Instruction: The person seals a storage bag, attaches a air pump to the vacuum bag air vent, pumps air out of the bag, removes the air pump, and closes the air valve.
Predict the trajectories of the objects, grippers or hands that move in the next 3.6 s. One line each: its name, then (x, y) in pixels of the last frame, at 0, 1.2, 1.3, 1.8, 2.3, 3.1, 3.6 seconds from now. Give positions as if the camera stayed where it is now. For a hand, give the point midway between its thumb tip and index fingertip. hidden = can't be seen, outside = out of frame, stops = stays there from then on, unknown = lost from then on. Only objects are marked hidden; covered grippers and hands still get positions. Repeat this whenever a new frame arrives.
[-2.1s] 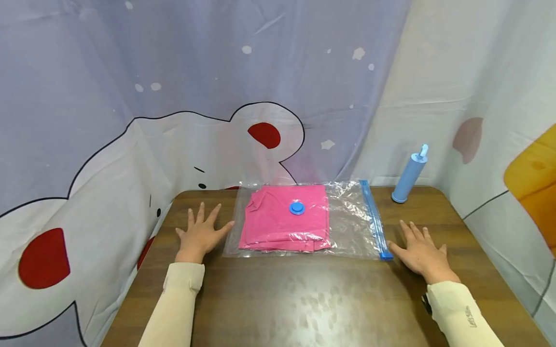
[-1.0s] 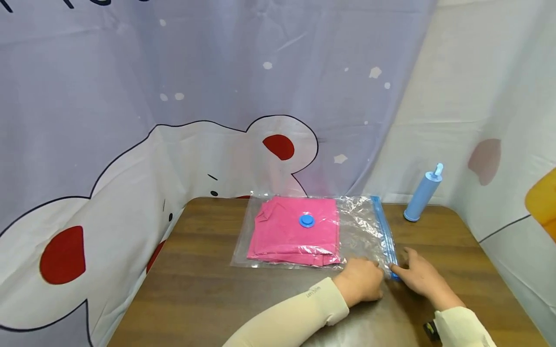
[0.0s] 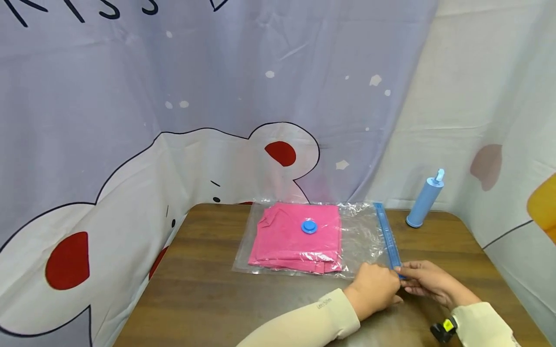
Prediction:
clear vacuum bag with pink clothing: (316, 239) (316, 239) (316, 239) (315, 242) (314, 247) (313, 252) (314, 255)
round blue valve cap: (309, 227) (309, 227) (309, 227) (308, 229) (308, 232) (306, 237) (307, 239)
small blue zipper slider: (401, 275) (395, 260) (395, 258) (392, 252) (389, 244) (388, 232) (389, 223)
left hand: (389, 287) (384, 270) (384, 270) (384, 277) (380, 288) (374, 304) (373, 305)
right hand: (389, 269) (385, 256) (385, 254) (382, 249) (380, 243) (381, 230) (382, 222)

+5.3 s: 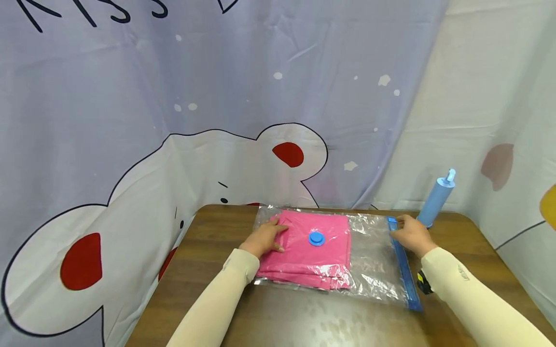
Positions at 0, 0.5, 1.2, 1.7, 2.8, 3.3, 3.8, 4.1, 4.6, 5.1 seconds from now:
right hand: (387, 225) (318, 232) (315, 237) stops

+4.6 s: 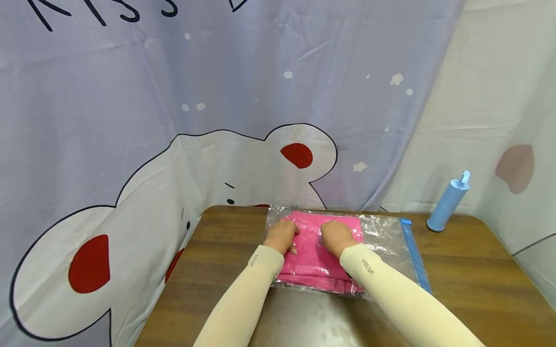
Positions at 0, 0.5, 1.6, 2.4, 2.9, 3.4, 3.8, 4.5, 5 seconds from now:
round blue valve cap: (325, 241) (325, 241) (326, 237) (325, 239) (351, 225) (445, 257) (446, 260) stops
right hand: (323, 238) (321, 239) (321, 239) (321, 239) (343, 228) (439, 256) (437, 262) (457, 211) (447, 202)

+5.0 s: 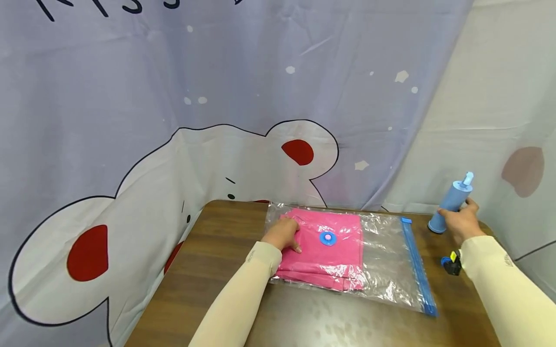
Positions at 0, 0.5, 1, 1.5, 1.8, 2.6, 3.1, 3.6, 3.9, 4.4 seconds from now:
blue hand air pump: (451, 205) (397, 210) (341, 214) (337, 215) stops
left hand: (297, 240) (298, 240) (298, 240) (297, 241) (298, 240) (332, 223) (329, 227) (328, 231) (331, 230) (332, 223)

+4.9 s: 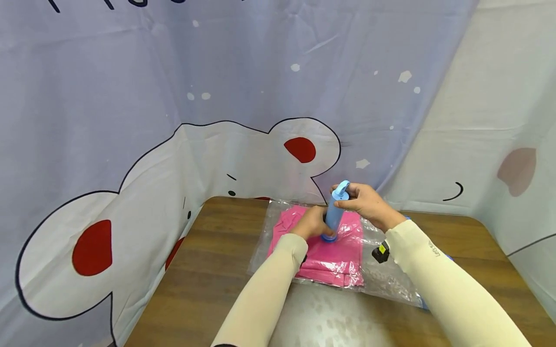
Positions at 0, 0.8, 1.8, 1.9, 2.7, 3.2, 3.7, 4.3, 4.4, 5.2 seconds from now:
left hand: (330, 226) (333, 218) (330, 228) (332, 228) (328, 229) (331, 228) (331, 226) (307, 235) (307, 237) (335, 220)

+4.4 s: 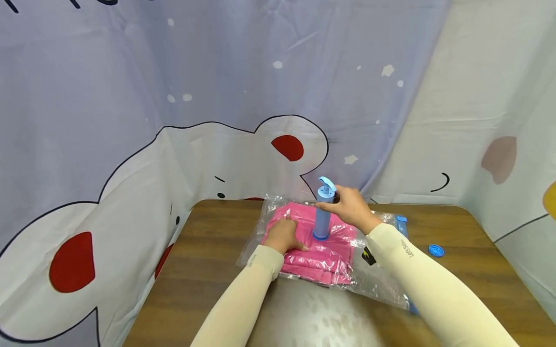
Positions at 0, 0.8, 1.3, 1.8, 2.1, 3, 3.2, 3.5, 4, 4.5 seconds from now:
left hand: (299, 235) (326, 218) (291, 231) (296, 235) (319, 219) (323, 222) (323, 222) (327, 216) (324, 221) unknown
right hand: (317, 202) (320, 203) (320, 201) (321, 202) (321, 202) (320, 191) (321, 182) (322, 183) (322, 172) unknown

